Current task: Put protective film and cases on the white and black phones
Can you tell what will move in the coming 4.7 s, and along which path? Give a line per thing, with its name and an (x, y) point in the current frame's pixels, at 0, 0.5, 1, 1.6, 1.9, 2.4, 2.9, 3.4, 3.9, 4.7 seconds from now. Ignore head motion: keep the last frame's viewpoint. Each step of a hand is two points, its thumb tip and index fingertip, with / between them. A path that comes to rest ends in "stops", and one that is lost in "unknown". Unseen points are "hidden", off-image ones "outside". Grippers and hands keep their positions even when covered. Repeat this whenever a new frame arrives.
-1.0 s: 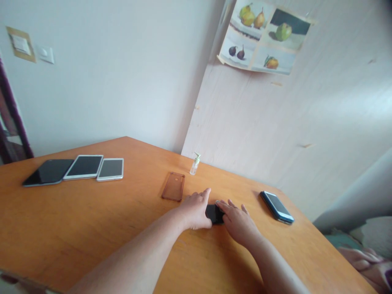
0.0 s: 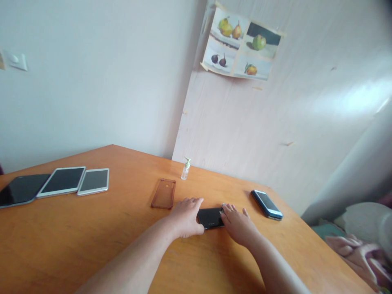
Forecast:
small white cleaning wipe: hidden hidden (229, 219) (215, 229) (222, 213) (214, 217) (209, 216) hidden hidden hidden
left hand: (202, 229)/(205, 203) (203, 229)/(202, 219) (203, 229)/(204, 218) (203, 229)/(203, 218) (203, 229)/(204, 218) (203, 228)/(202, 219) (204, 229)/(201, 220) (205, 229)/(201, 220) (203, 228)/(204, 207) (203, 228)/(204, 202)
right hand: (222, 216)/(220, 207) (225, 221)/(220, 212) (229, 222)/(229, 227) (223, 232)/(217, 227) (227, 217)/(225, 220) (221, 218)/(221, 220) (217, 218)/(213, 223) (215, 219)/(211, 213) (218, 216)/(213, 210) (211, 220)/(204, 212)

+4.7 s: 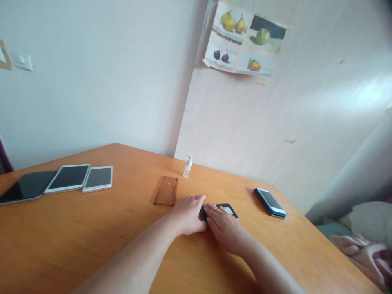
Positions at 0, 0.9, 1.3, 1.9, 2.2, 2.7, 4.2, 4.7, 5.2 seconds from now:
small white cleaning wipe: hidden (225, 217) (232, 209) (218, 210) (216, 208) (230, 205) (224, 202) (234, 197) (233, 197)
left hand: (205, 224)/(206, 199) (203, 224)/(205, 214) (204, 223)/(206, 213) (205, 223)/(204, 215) (204, 222)/(205, 214) (206, 221)/(203, 209) (210, 208)/(207, 213) stops
right hand: (213, 217)/(206, 209) (233, 217)/(229, 218) (234, 213)/(231, 213) (221, 211)/(219, 213) (221, 209)/(219, 211) (231, 206)/(232, 208) (219, 200)/(219, 201) (228, 195)/(228, 199) (225, 196)/(220, 198)

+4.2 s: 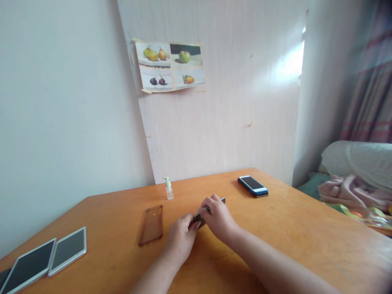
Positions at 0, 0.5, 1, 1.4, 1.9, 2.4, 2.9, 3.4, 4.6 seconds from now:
small white cleaning wipe: (208, 210) (216, 200) (215, 200) (214, 200) (214, 200) (214, 195) (217, 199) (220, 201) (212, 200)
right hand: (203, 210)/(203, 212) (211, 201)/(212, 205) (207, 203)/(204, 208) (209, 205)/(204, 204) (214, 200)/(209, 201) (216, 197)/(213, 198) (211, 202)/(208, 205) (221, 207)/(220, 206) (217, 196)/(215, 201)

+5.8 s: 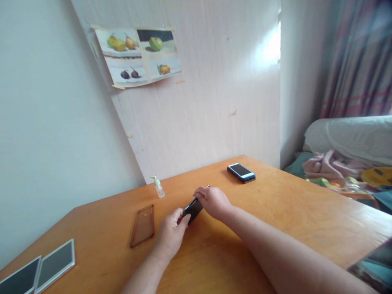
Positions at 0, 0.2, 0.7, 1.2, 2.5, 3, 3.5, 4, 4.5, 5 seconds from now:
black smartphone: (194, 209) (197, 205) (196, 206) (192, 210) (197, 217) (196, 218) (194, 220) stops
small white cleaning wipe: (187, 206) (185, 209) (208, 186) (198, 194) (203, 202) (198, 206) (198, 207) hidden hidden hidden
left hand: (190, 216)/(187, 223) (190, 216)/(188, 222) (189, 215)/(187, 221) (188, 213)/(185, 219) (200, 234)/(190, 220) (201, 235)/(188, 222) (200, 235)/(188, 225) (198, 233)/(188, 226) stops
right hand: (200, 192)/(198, 196) (190, 205)/(188, 209) (208, 186)/(208, 186) (199, 192)/(201, 194) (207, 203)/(203, 206) (199, 209)/(198, 210) (200, 214)/(197, 209) (201, 214)/(198, 208) (195, 220)/(195, 221) (189, 222)/(191, 225)

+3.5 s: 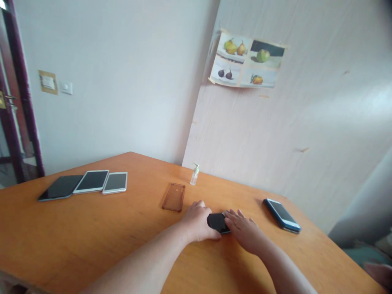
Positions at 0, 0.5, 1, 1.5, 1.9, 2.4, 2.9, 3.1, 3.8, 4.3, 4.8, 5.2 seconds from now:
small white cleaning wipe: (225, 214) hidden hidden hidden hidden hidden (228, 215) (212, 223) (237, 219) (238, 221) (235, 219) (228, 216)
left hand: (221, 241)/(210, 223) (220, 237)/(210, 224) (217, 235)/(211, 219) (218, 236)/(211, 220) (218, 237)/(211, 221) (218, 234)/(212, 206) (217, 236)/(212, 206) (218, 236)/(211, 211) (218, 237)/(212, 221) (218, 238)/(212, 221) (218, 237)/(213, 221) (218, 237)/(211, 223)
right hand: (227, 222)/(222, 215) (227, 222)/(223, 215) (223, 224)/(218, 224) (220, 222)/(216, 225) (223, 218)/(222, 212) (218, 219)/(218, 206) (227, 223)/(224, 219) (220, 228)/(214, 220) (241, 226)/(236, 223) (241, 228)/(238, 230) (238, 228)/(234, 225) (233, 223)/(228, 213)

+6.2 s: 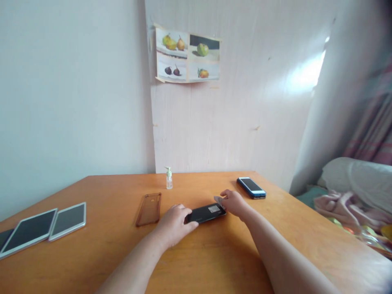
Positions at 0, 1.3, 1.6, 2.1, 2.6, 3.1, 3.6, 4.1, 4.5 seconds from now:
black smartphone: (205, 214) (199, 202) (200, 207) (197, 210) (199, 213) (198, 214) (198, 215) stops
small white cleaning wipe: (219, 200) (216, 198) (216, 193) (212, 202) (209, 201) (210, 207) (210, 209) (203, 211) (208, 205)
left hand: (197, 223)/(193, 220) (189, 201)/(187, 211) (191, 202)/(188, 214) (195, 213)/(190, 212) (196, 229)/(190, 218) (198, 231)/(188, 218) (201, 232)/(190, 220) (202, 232)/(190, 221) (198, 235)/(189, 212)
right hand: (217, 199)/(220, 197) (218, 197)/(213, 197) (218, 194)/(217, 194) (214, 201)/(213, 200) (209, 199)/(210, 199) (214, 207)/(209, 208) (210, 204)/(211, 210) (207, 216)/(201, 214) (208, 216)/(205, 208)

